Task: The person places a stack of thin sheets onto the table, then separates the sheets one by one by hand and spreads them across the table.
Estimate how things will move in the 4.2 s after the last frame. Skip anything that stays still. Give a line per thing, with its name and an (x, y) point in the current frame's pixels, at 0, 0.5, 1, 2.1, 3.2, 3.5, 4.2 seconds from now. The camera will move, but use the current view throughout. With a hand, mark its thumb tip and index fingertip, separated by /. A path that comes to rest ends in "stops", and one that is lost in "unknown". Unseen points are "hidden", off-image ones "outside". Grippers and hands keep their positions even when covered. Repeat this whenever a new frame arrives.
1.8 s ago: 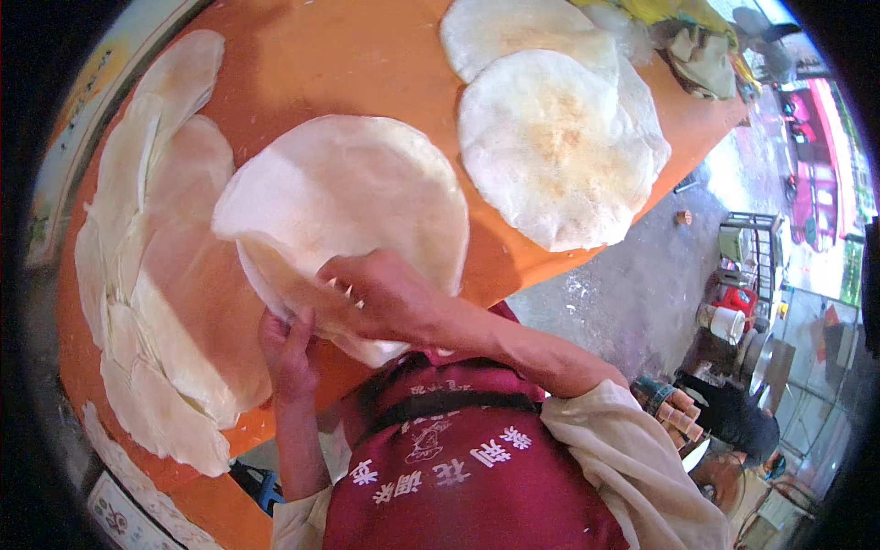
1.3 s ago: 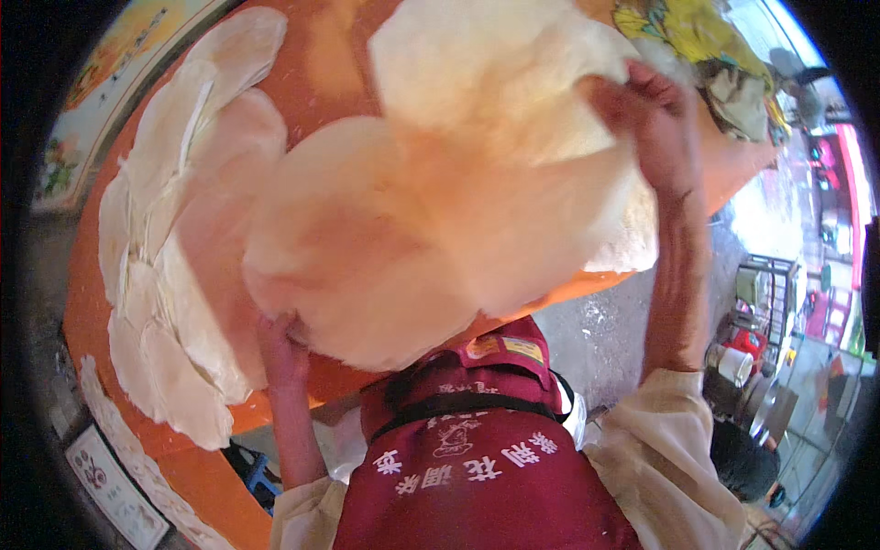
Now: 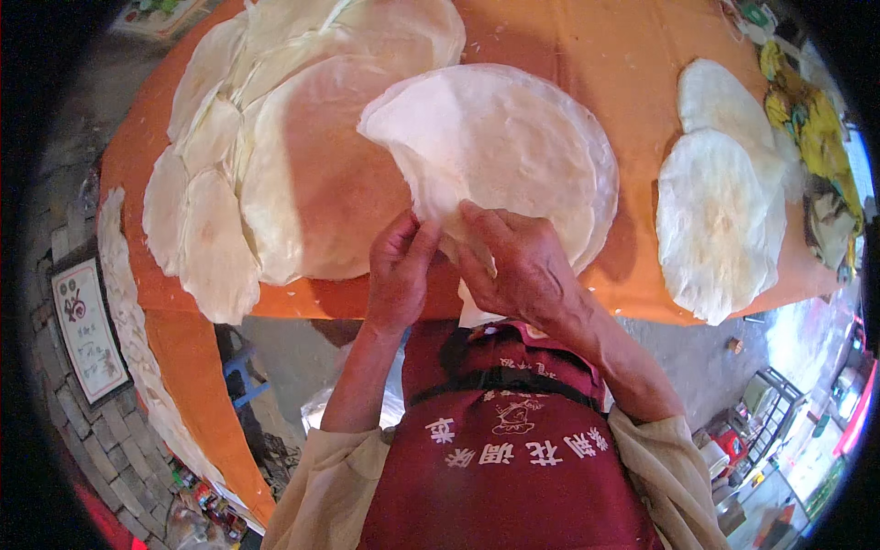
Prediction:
stack of thin round dough sheets: (492, 172) (521, 176) (480, 190) (487, 187) (492, 171) (469, 212) (493, 180)
thin round dough sheet: hidden hidden (574, 183) (747, 82) (735, 93) hidden hidden
thin round dough sheet: hidden hidden hidden hidden (476, 233) (570, 49) (690, 55)
left hand: (432, 223)/(447, 212) (445, 230)/(451, 239) (387, 248)/(373, 221) (369, 261)/(379, 241) (423, 262)/(400, 231) (388, 279)/(371, 254) (415, 268)/(396, 235)
right hand: (464, 247)/(476, 228) (492, 234)/(498, 233) (589, 158)/(579, 168) (774, 159)/(770, 151) (486, 230)/(488, 222) (710, 47)/(694, 39) (707, 143)/(715, 148)

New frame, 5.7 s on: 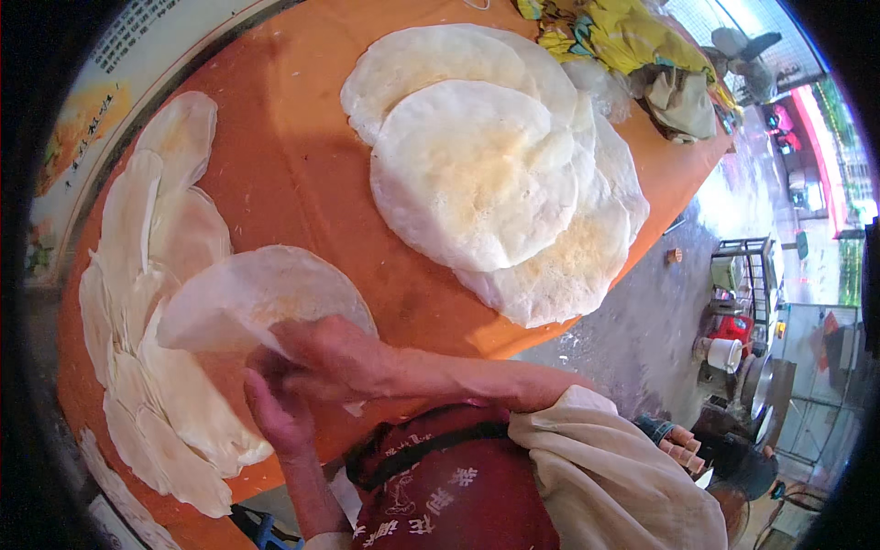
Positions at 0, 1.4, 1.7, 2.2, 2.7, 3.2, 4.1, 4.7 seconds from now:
stack of thin round dough sheets: (272, 305) (506, 181) (506, 181) (506, 181) (506, 181) (506, 181) (506, 181) hidden
stack of thin round dough sheets: (199, 378) (199, 378) (196, 398) (217, 399) (235, 374) (242, 369) (260, 348) (282, 355)
thin round dough sheet: hidden hidden hidden hidden hidden hidden (246, 368) (395, 234)
left hand: (248, 377)/(266, 343) (295, 456)/(299, 448) (296, 472)/(305, 466) (244, 444)/(255, 415) (242, 417)/(253, 390) (247, 409)/(246, 391) (241, 387)/(236, 373) (238, 422)/(228, 398)
right hand: (290, 371)/(278, 344) (258, 342)/(269, 317) (235, 360)/(250, 353) (264, 353)/(265, 317) (291, 423)/(286, 396) (286, 419)/(294, 415) (241, 367)/(245, 366) (482, 186)/(482, 186)

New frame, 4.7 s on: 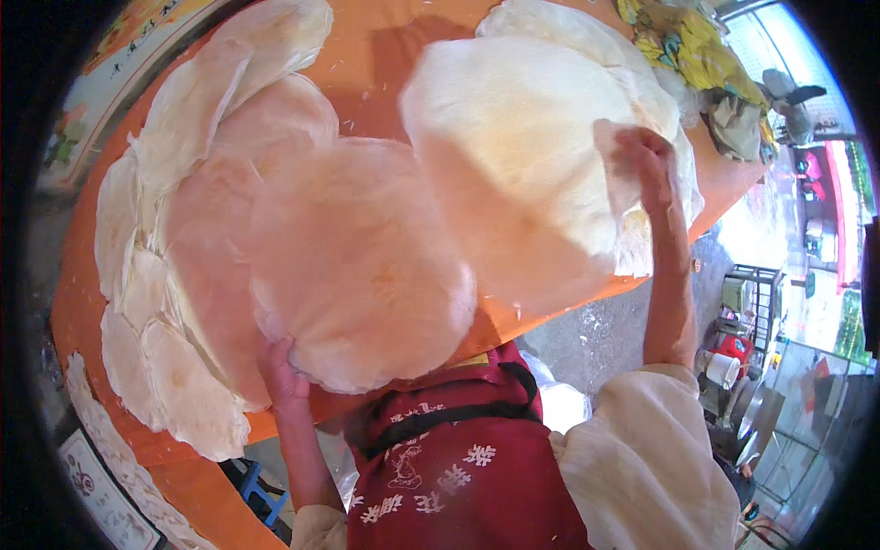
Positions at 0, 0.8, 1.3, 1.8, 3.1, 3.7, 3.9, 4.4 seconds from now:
stack of thin round dough sheets: (360, 268) (363, 238) (349, 291) (338, 256) (496, 74) (488, 70) (500, 70) (500, 70)
thin round dough sheet: (516, 165) (562, 186) stops
thin round dough sheet: hidden hidden (438, 172) (503, 43) hidden hidden hidden hidden
stack of thin round dough sheets: (279, 41) (279, 41) (279, 41) (279, 41) (279, 41) (279, 41) (279, 41) (240, 58)
left hand: (288, 340)/(278, 313) (329, 311)/(324, 292) (272, 342)/(268, 325) (327, 298)/(318, 277) (351, 272)/(342, 267) (359, 271)/(350, 267) (358, 270)/(350, 266) (362, 268)/(357, 264)
right hand: (621, 140)/(615, 141) (332, 312)/(332, 276) (497, 88)/(488, 87) (386, 159)/(380, 163) (540, 31)/(545, 25) (477, 39)/(476, 30) (337, 67)/(333, 48) (286, 14)/(280, 13)

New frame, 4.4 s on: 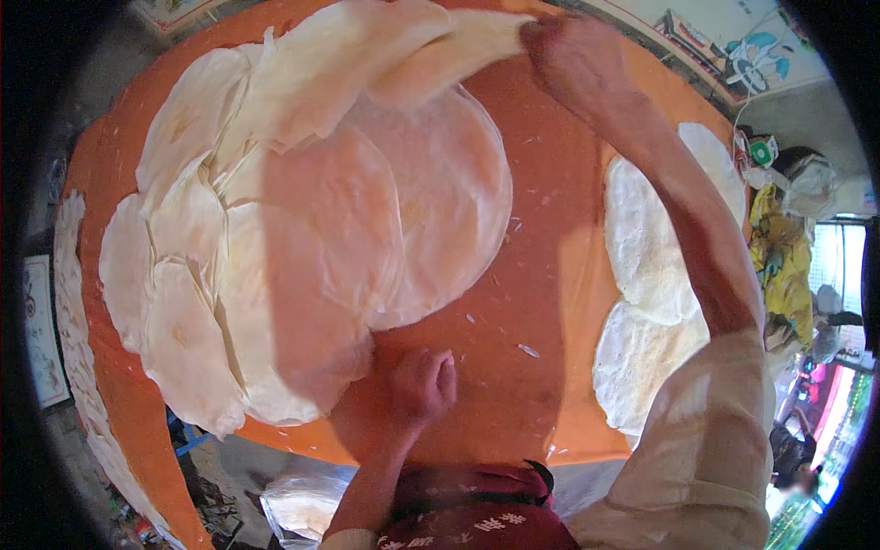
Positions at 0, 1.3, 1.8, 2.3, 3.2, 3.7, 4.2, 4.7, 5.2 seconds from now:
stack of thin round dough sheets: (447, 55) (502, 317) (454, 335) (459, 344) (467, 352) (534, 358) (645, 287) (606, 325) (606, 325)
thin round dough sheet: hidden hidden (674, 237) (696, 130) (696, 130) (696, 130) hidden hidden hidden
thin round dough sheet: hidden hidden hidden hidden (688, 132) (667, 146) stops
stack of thin round dough sheets: (323, 213) (323, 213) (323, 213) (323, 213) (323, 213) (323, 213) (323, 213) (323, 213) (298, 257)
left hand: (448, 360)/(445, 355) (432, 370)/(423, 338) (370, 381)/(366, 357) (390, 399)/(394, 365) (374, 413)/(368, 381) (494, 439)/(494, 414) (409, 423)/(411, 410) (388, 449)/(391, 438) (302, 445)/(308, 437)
right hand: (541, 60)/(535, 52) (454, 378)/(469, 367) (769, 166)/(754, 151) (610, 264)/(600, 252) (807, 134)/(800, 130) (486, 393)/(477, 357) (712, 329)/(711, 315) (497, 300)/(510, 265) (321, 223)/(347, 219)

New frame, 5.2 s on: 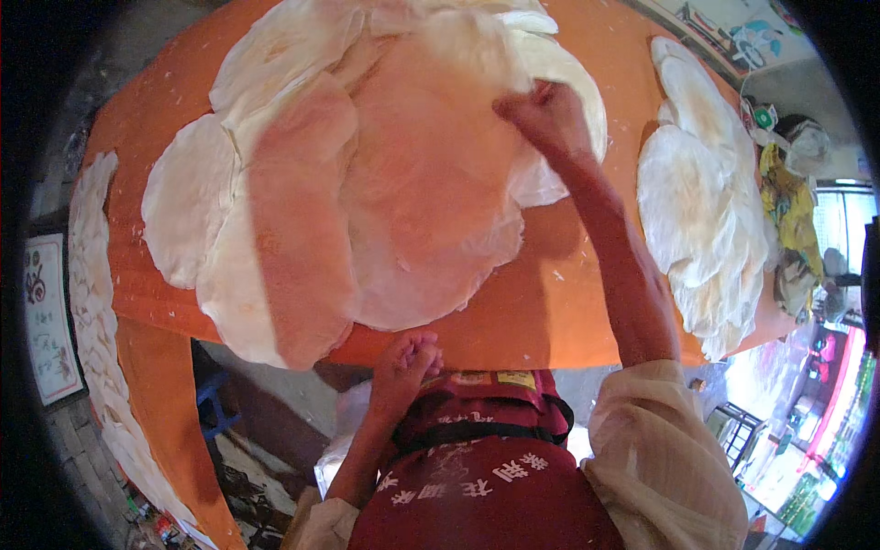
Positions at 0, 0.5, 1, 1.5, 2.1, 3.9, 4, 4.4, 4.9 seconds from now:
stack of thin round dough sheets: (433, 151) (693, 107) (549, 242) (551, 232) (579, 238) (468, 223) (480, 228) (553, 228) (540, 230)
thin round dough sheet: hidden hidden hidden hidden hidden (649, 250) (675, 254) (685, 266) (685, 266)
left hand: (428, 348)/(432, 341) (470, 319)/(480, 319) (455, 255)/(491, 243) (462, 222)/(483, 220) (504, 236)/(511, 235) (369, 245)/(370, 234) (376, 241)/(381, 233) (487, 268)/(493, 263) (471, 245)/(465, 248)
right hand: (501, 101)/(515, 105) outside (627, 267)/(642, 247) (530, 314)/(530, 307) (541, 296)/(558, 267) (727, 266)/(728, 256) (740, 283)/(748, 275) (511, 257)/(512, 237) (479, 279)/(481, 281)

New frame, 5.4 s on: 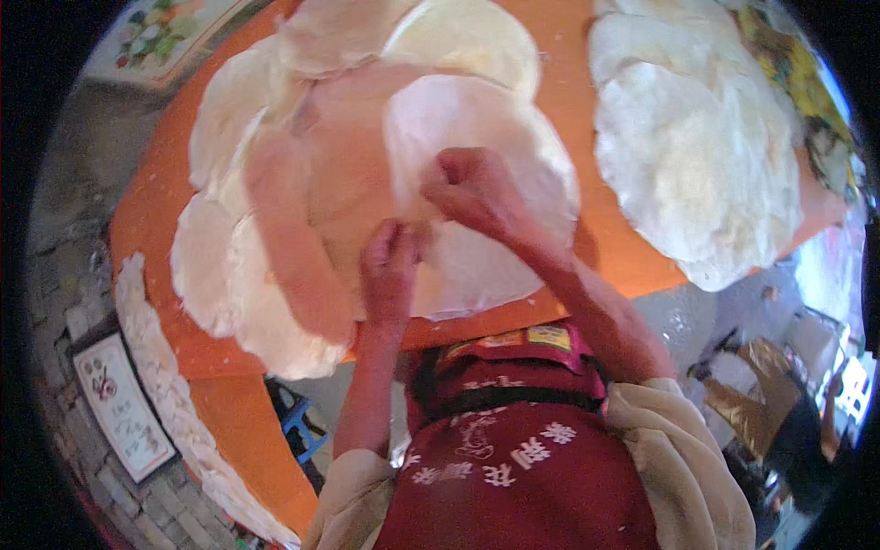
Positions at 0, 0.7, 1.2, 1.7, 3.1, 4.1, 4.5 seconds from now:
stack of thin round dough sheets: (481, 199) (397, 218) (599, 98) (615, 26) (615, 26) (615, 26) hidden
thin round dough sheet: (461, 165) (615, 197) stops
stack of thin round dough sheets: (467, 41) (467, 41) (467, 41) (467, 41) (225, 84) (370, 254) (372, 259)
thin round dough sheet: hidden hidden hidden hidden hidden (472, 122) (476, 99)
left hand: (404, 236)/(407, 241) (360, 236)/(365, 235) (474, 244)/(463, 221) unknown
right hand: (423, 182)/(433, 182) (635, 152)/(628, 136) (694, 24)/(679, 19) (513, 73)/(520, 72) unknown

